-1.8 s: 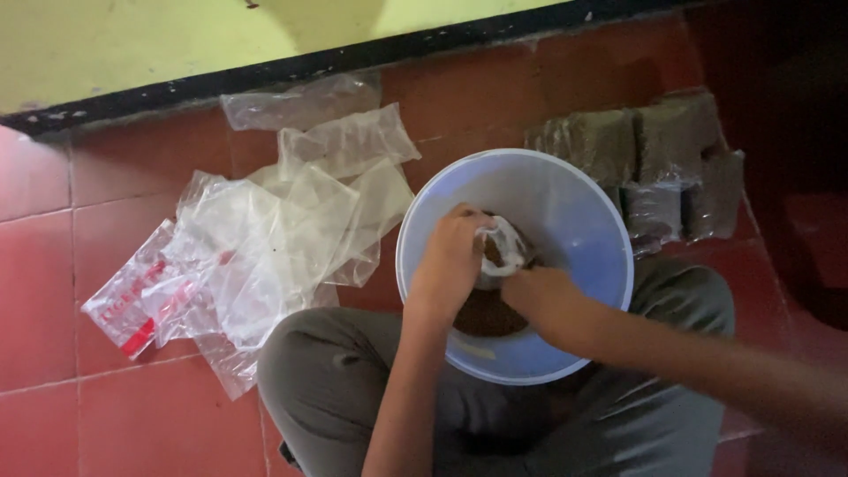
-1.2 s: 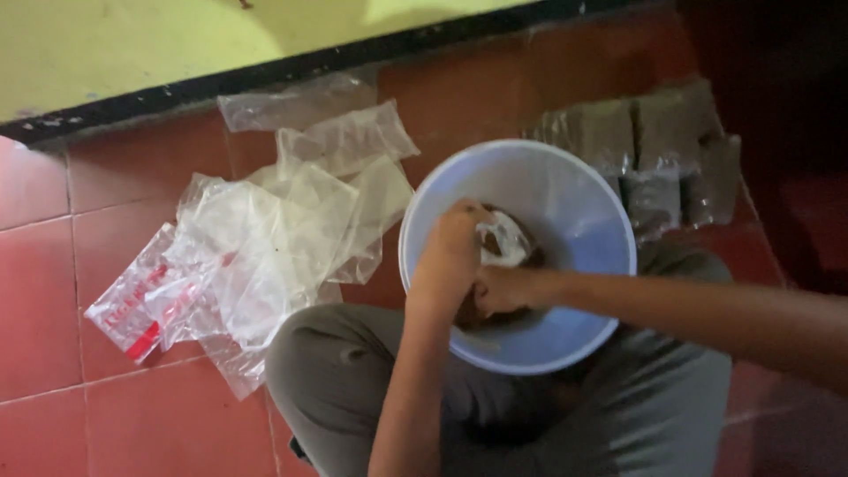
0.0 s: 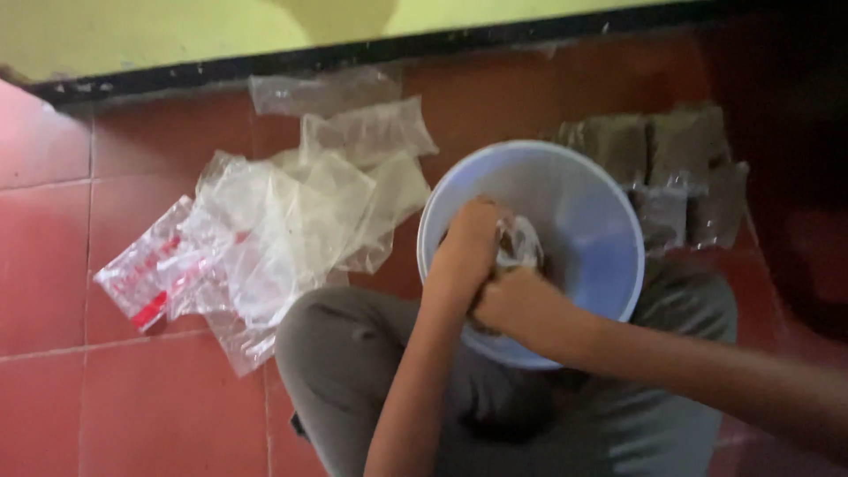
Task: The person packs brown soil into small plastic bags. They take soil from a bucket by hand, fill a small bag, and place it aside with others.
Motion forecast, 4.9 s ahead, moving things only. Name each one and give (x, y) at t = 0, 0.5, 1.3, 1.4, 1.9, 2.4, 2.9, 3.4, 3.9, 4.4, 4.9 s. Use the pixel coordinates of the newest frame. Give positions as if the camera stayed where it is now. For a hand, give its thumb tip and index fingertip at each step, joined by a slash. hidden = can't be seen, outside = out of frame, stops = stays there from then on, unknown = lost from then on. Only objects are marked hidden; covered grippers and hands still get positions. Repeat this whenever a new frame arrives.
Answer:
small white scoop: hidden hidden (530, 318) (539, 316) (528, 233) (508, 278) (525, 295) (540, 309) (553, 224) (545, 254) (537, 281)
left hand: (507, 228)/(508, 228) (502, 230)/(514, 228) (498, 230)/(512, 231) (496, 228)/(510, 231) (498, 228)/(509, 222) (494, 233)/(500, 234) (499, 250)/(514, 238) (501, 236)/(520, 230) (508, 229)/(517, 223) (497, 232)/(512, 228) (496, 233)/(515, 220)
right hand: (483, 298)/(482, 301) (457, 303)/(458, 304) (544, 320)/(536, 315) (535, 318)/(528, 312) (538, 238)/(529, 224) (521, 290)/(519, 291) (484, 289)/(491, 288) (539, 310)/(532, 301) (557, 234)/(557, 218) (562, 277)/(563, 287) (492, 305)/(487, 294)

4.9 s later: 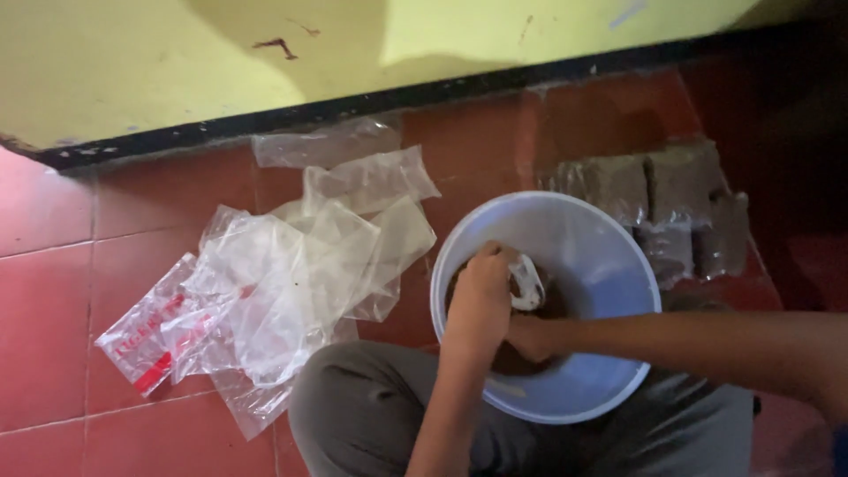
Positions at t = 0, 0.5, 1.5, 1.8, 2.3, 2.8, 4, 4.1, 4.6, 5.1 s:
small clear plastic bag of soil: (526, 284) (530, 288) (514, 289) (526, 281) (526, 280) (529, 281) (511, 296) (513, 294) (527, 284) (531, 277)
small white scoop: (545, 325) (539, 348) (527, 277) hidden hidden hidden (528, 270) (531, 269) (521, 321) (515, 354)
left hand: (500, 279)/(517, 265) (517, 282)/(527, 263) (505, 281)/(517, 264) (505, 280)/(518, 263) (504, 285)/(516, 259) (501, 279)/(517, 260) (504, 274)/(510, 256) (504, 276)/(511, 259) (503, 283)/(517, 267) (512, 289)/(528, 267)
right hand: (498, 343)/(492, 331) (547, 340)/(534, 341) (545, 291)/(545, 294) (512, 349)/(515, 355) (470, 337)/(470, 330) (474, 350)/(460, 322) (539, 287)/(530, 278) (541, 291)/(533, 285) (479, 329)/(474, 332) (510, 348)/(507, 336)

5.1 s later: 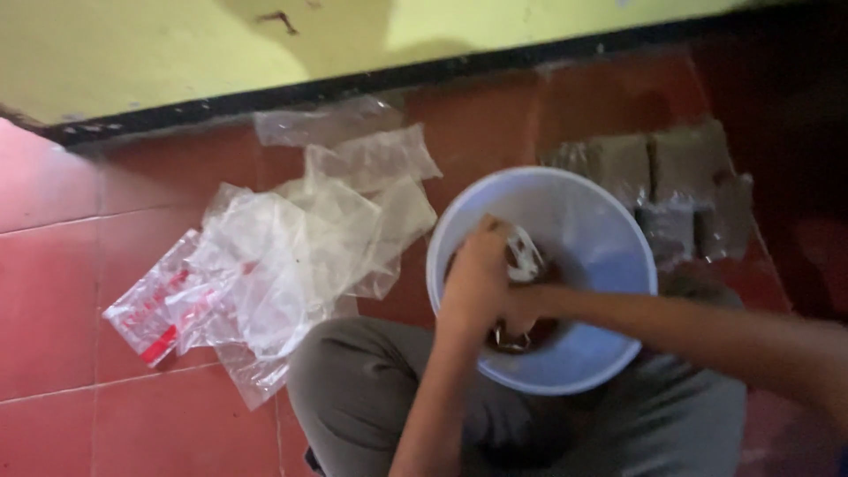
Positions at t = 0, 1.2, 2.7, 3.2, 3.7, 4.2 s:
small clear plastic bag of soil: (522, 257) (535, 255) (571, 294) (588, 334) (623, 263) (605, 197)
small white scoop: (510, 338) (586, 300) hidden hidden (522, 295) (522, 295)
left hand: (504, 268)/(520, 247) (530, 240)/(533, 210) (550, 295)/(543, 287) (547, 290)/(569, 296) (632, 386)/(507, 227) (635, 350)/(549, 237)
right hand: (506, 332)/(503, 321) (596, 294)/(601, 301) (608, 276)/(598, 256) (639, 286)/(626, 280) (687, 240)/(674, 214) (784, 308)/(767, 170)

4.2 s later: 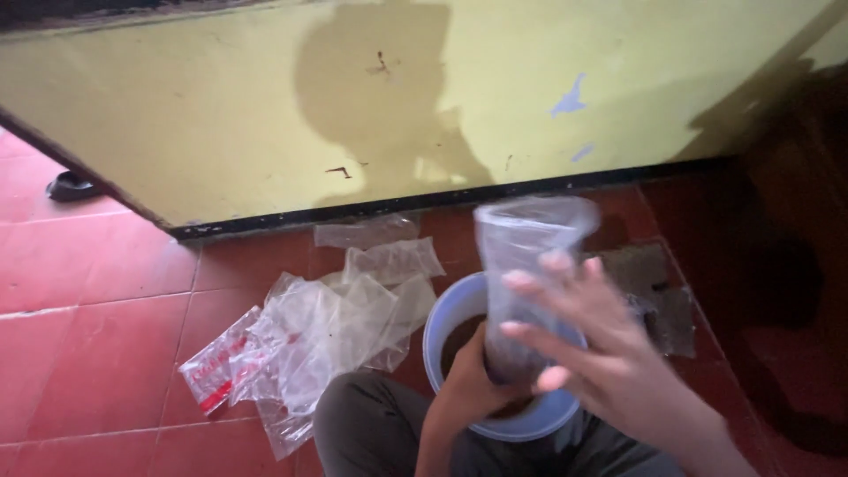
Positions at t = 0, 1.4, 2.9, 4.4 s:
small clear plastic bag of soil: (527, 291) (703, 277) hidden hidden
left hand: (539, 386)/(500, 315) (654, 273)/(639, 243) (837, 285)/(844, 295) (453, 304)/(460, 300)
right hand: (554, 344)/(539, 285) (741, 253)/(742, 245) (846, 386)/(829, 379) (508, 281)/(522, 265)

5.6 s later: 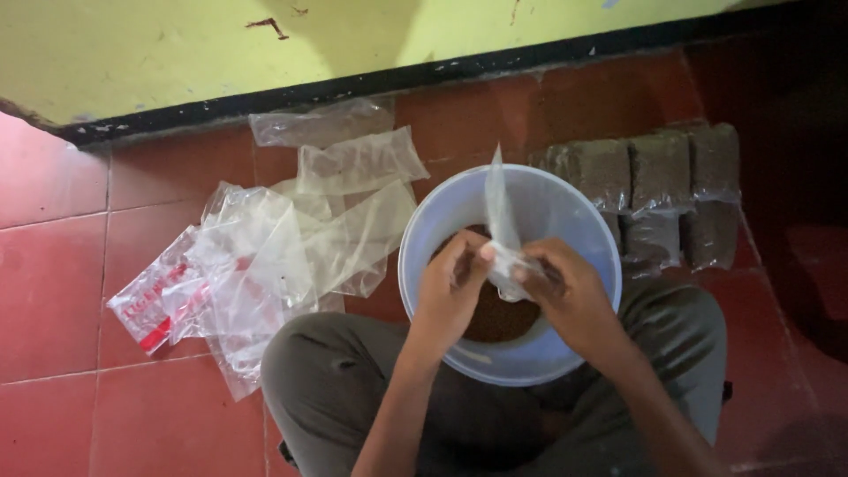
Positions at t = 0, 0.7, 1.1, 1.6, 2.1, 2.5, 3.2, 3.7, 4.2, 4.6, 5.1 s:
small white scoop: (510, 294) hidden hidden hidden hidden hidden hidden hidden (483, 324) (520, 275) (520, 224)
small clear plastic bag with rolled rim: (504, 245) (530, 255) (525, 264) (507, 274) (480, 265) (499, 263) (504, 234) (494, 214) (501, 223) (501, 239) (507, 251)
left hand: (493, 251)/(496, 263) (526, 278)/(521, 263) (515, 279)/(509, 256) (493, 278)/(486, 245) (478, 254)/(481, 234) (506, 318)/(509, 210) (503, 260)/(508, 193) (492, 236)/(487, 177) (496, 238)/(501, 178) (503, 264)/(503, 198) (518, 282)/(510, 203)
right hand: (520, 269)/(522, 253) (534, 264)/(549, 250) (535, 276)/(556, 229) (527, 257)/(524, 251) (506, 280)/(493, 274) (509, 295)/(506, 279) (482, 290)/(481, 278) (474, 257)/(483, 237) (484, 330)/(479, 321) (527, 277)/(523, 253) (530, 232)/(529, 222)

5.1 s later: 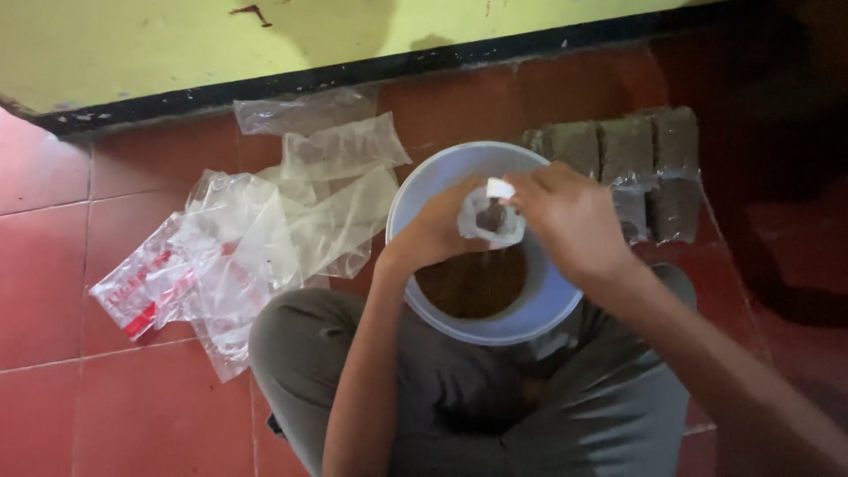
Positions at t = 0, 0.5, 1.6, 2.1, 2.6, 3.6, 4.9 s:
small white scoop: (501, 189) (493, 253) (511, 244) (498, 205) (500, 207) (505, 212) (474, 286)
small clear plastic bag with rolled rim: (490, 220) (471, 180) (492, 224) (485, 236) (463, 214) (489, 237) (479, 215)
left hand: (501, 248)/(493, 175) (483, 201)/(460, 149) (485, 249)/(493, 193) (477, 261)/(476, 205) (448, 245)/(436, 194) (495, 261)/(488, 202) (465, 241)/(463, 188)
right hand: (511, 199)/(510, 190) (489, 250)/(493, 244) (515, 242)/(509, 234) (500, 220)/(510, 204) (466, 249)/(471, 251) (508, 232)/(513, 217) (467, 286)/(459, 276)

